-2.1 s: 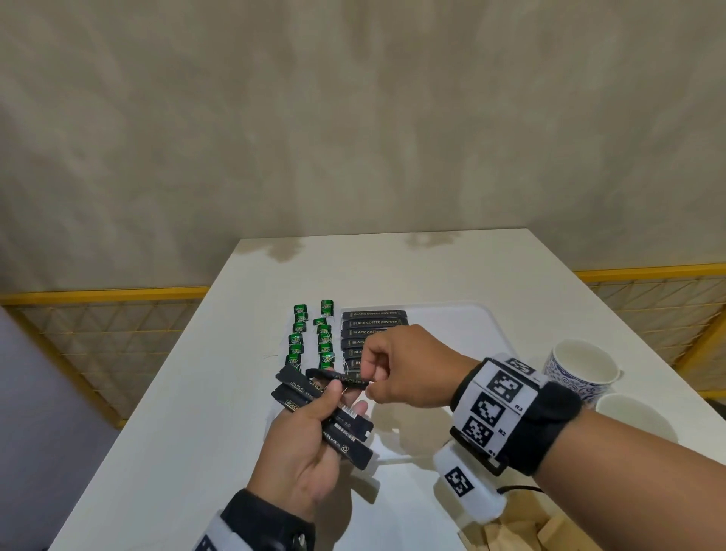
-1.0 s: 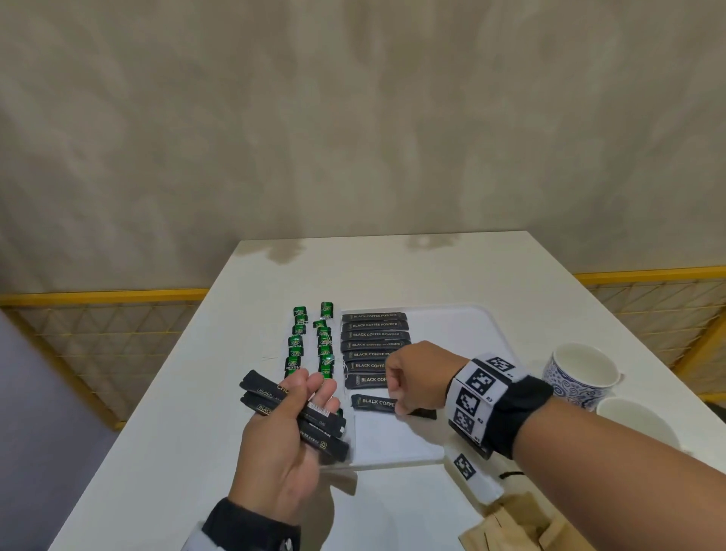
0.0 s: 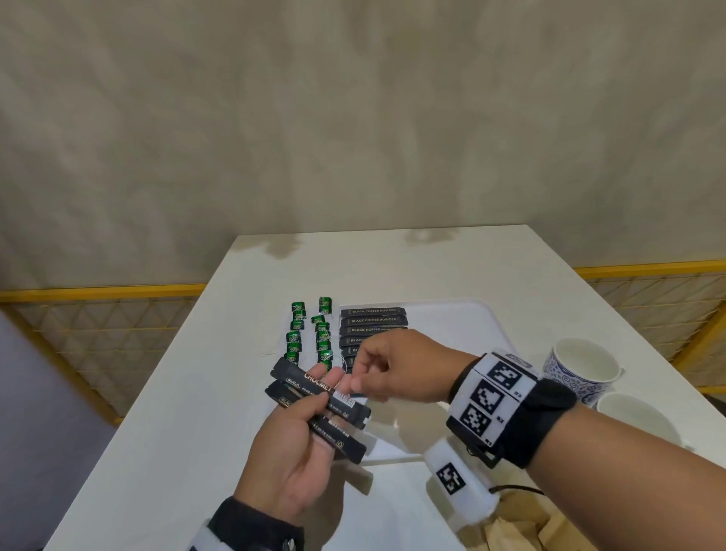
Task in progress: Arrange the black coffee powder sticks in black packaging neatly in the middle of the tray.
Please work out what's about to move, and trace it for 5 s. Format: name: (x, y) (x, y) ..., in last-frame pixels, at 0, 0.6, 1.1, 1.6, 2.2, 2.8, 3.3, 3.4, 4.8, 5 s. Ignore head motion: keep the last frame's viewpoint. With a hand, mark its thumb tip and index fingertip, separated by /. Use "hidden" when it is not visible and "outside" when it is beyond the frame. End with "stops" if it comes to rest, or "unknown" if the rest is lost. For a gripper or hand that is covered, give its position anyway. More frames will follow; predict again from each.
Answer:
black coffee powder stick: (320, 393) (335, 395) (387, 395) (384, 403) stops
black coffee powder stick: (316, 421) (343, 446) (319, 446) (301, 441) (333, 431) (396, 423) (393, 427) (393, 427) (400, 430) (400, 430)
left hand: (328, 394)/(331, 365) (346, 393)/(354, 371) (330, 401)/(333, 385) (308, 397)/(314, 380) (300, 372)/(338, 363) (321, 405)/(320, 391) (318, 404)/(317, 392) (321, 405)/(320, 392) (382, 432)/(388, 437) (414, 484)/(421, 499)
right hand: (348, 386)/(357, 382) (361, 403)/(359, 392) (405, 405)/(406, 395) (400, 396)/(395, 396) (334, 454)/(341, 429) (426, 415)/(408, 421) (415, 419)/(393, 411) (412, 420)/(392, 414) (459, 438)/(447, 417) outside/(526, 499)

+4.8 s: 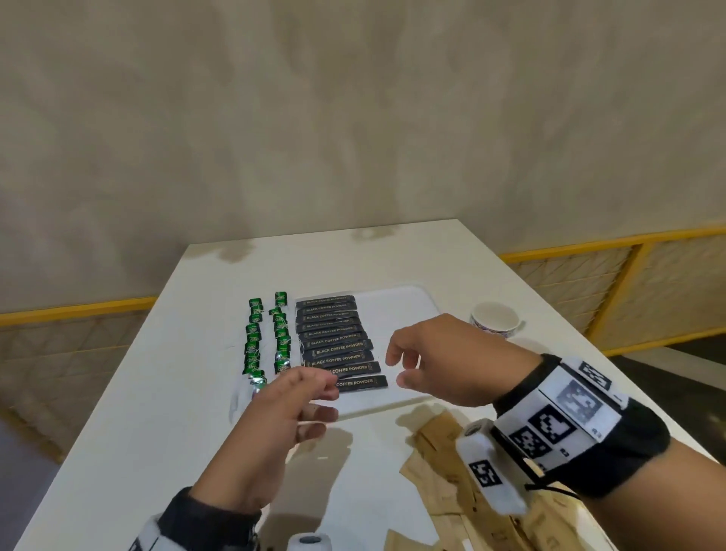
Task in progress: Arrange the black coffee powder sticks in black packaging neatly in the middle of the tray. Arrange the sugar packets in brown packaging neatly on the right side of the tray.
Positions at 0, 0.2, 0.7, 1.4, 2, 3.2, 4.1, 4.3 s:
small stack of brown sugar packets: hidden hidden outside (397, 508) (379, 507) (365, 467) (338, 452) (337, 447)
large bunch of brown sugar packets: (471, 494) (471, 494) (461, 485) (425, 481) (440, 500) (440, 500) (415, 475) (425, 475)
left hand: (331, 377)/(338, 383) (358, 410)/(365, 422) outside/(426, 513) outside/(394, 526) (386, 514)/(378, 505) (372, 471)/(361, 464) (336, 461)/(346, 418) (332, 453)/(364, 423)
right hand: (391, 373)/(382, 361) (458, 447)/(445, 414) (535, 544)/(484, 426) (458, 513)/(454, 461) (503, 515)/(498, 488) (401, 477)/(421, 470) (426, 489)/(423, 442) (443, 464)/(447, 428)

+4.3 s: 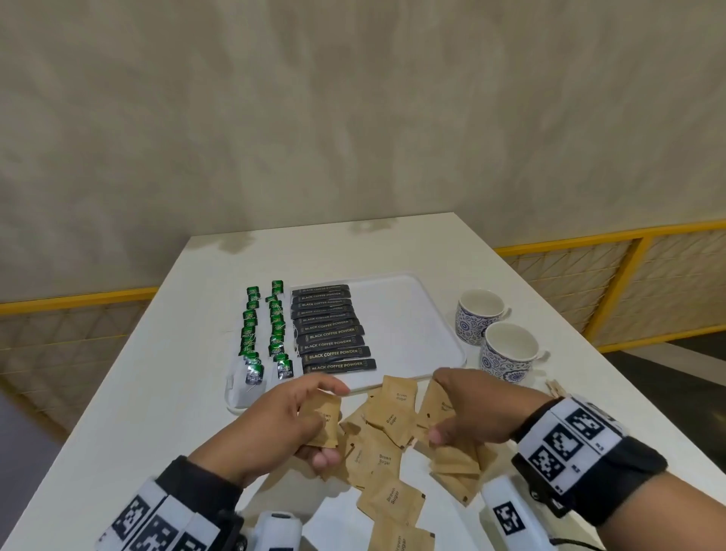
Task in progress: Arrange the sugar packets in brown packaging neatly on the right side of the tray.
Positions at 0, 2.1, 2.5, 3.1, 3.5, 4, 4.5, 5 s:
small stack of brown sugar packets: (322, 419) hidden hidden hidden (295, 303) (295, 301) (287, 313) (286, 314)
large bunch of brown sugar packets: (403, 445) hidden hidden hidden hidden (383, 344) stops
brown sugar packet: hidden hidden hidden hidden (310, 295) (337, 304) (382, 292) (365, 296)

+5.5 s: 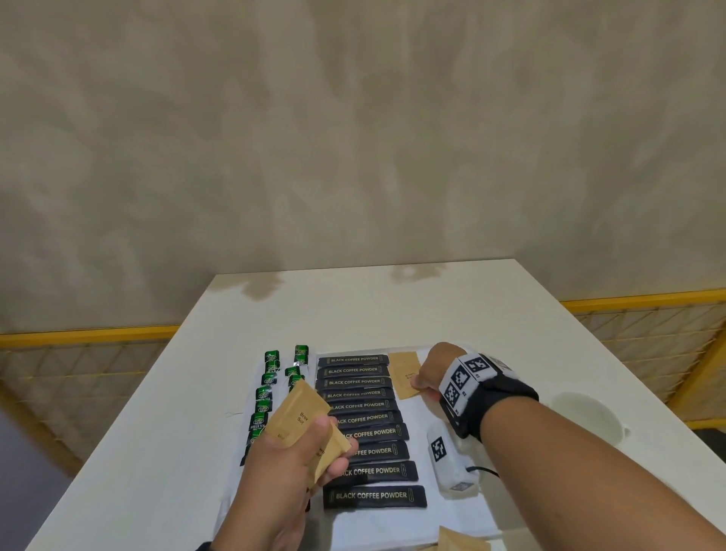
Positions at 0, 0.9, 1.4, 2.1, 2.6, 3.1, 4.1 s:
small stack of brown sugar packets: (306, 429) (331, 423) (323, 422) (311, 421) (321, 423) (358, 457) (340, 451)
brown sugar packet: hidden (345, 436) (366, 411) (412, 391) (410, 394) (409, 392) (408, 387)
brown sugar packet: hidden hidden hidden (301, 406) (312, 406) (355, 414) (413, 407)
left hand: (329, 414)/(335, 419) (332, 416)/(343, 404) (332, 406)/(340, 391) (311, 407)/(325, 400) (325, 409)/(339, 404) (371, 429)/(372, 421) (342, 454)/(344, 417)
right hand: (409, 377)/(431, 378) (368, 374)/(382, 386) (378, 418)/(387, 400) (415, 381)/(425, 372) (417, 387)/(427, 376) (362, 419)/(354, 400) (411, 390)/(405, 381)

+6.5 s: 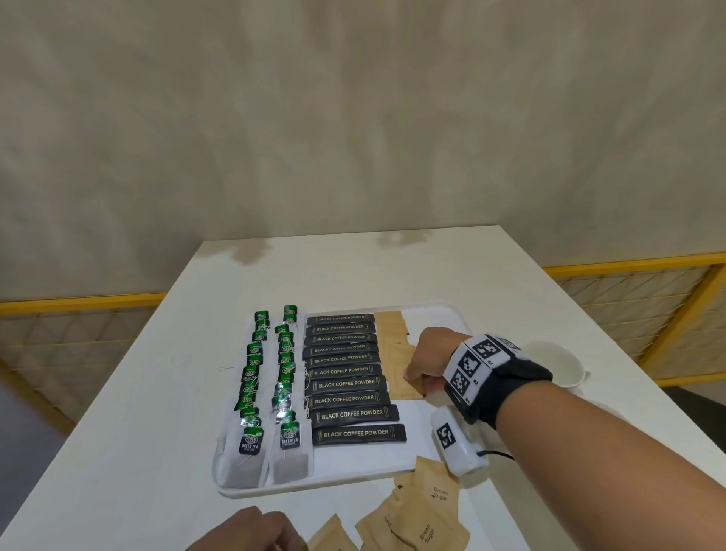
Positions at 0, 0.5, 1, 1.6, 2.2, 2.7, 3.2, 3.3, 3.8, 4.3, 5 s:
large bunch of brown sugar packets: (412, 516) (412, 516) outside outside outside outside (386, 525) (373, 540) (338, 549) (300, 524) outside
right hand: (416, 382)/(416, 384) (411, 375)/(419, 354) outside/(439, 489) outside/(420, 499) outside/(428, 486) outside/(419, 510) outside/(391, 492) outside/(360, 501) outside/(369, 470) outside outside/(368, 550)

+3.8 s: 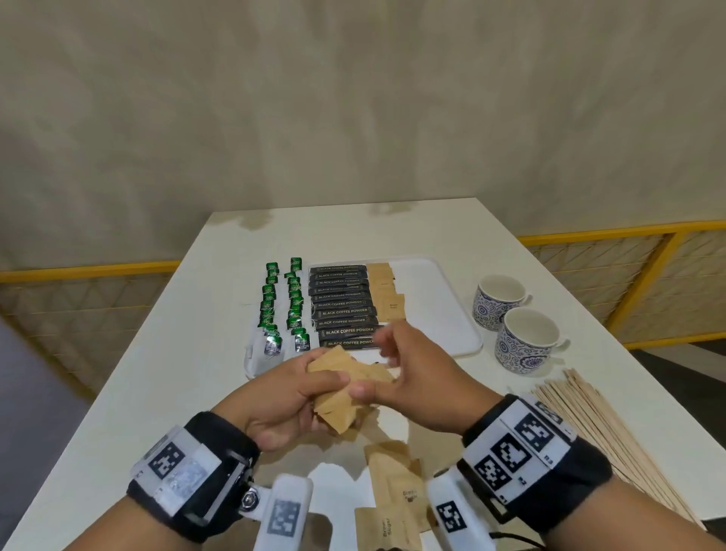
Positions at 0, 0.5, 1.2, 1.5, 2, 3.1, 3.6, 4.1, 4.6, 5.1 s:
large bunch of brown sugar packets: (344, 387) (316, 385) (341, 396) (334, 388) (303, 371) (295, 379) (288, 378) (295, 360) (322, 340) (328, 337)
brown sugar packet: hidden (376, 386) (376, 386) (376, 386) (376, 386) (358, 381) (314, 348) (309, 332) (337, 312) (343, 308)
brown sugar packet: (342, 420) (342, 420) (342, 420) (342, 420) (342, 420) (342, 420) (342, 420) (348, 413) (405, 305) (397, 313)
left hand: (356, 380)/(357, 360) (323, 376)/(328, 361) (326, 375)/(340, 365) (327, 338)/(359, 358) (325, 363)/(325, 352) (321, 375)/(324, 360) (300, 381)/(315, 362) (309, 354)/(316, 345) (340, 352)/(345, 337) (342, 349)/(349, 337)
right hand: (345, 395)/(365, 337) (394, 512)/(384, 452) (358, 409)/(364, 379) (335, 401)/(346, 366) (377, 333)/(373, 337) (360, 364)/(359, 348) (321, 320)/(319, 327) (358, 419)/(367, 409) (407, 313)/(413, 321) (403, 313)/(418, 318)

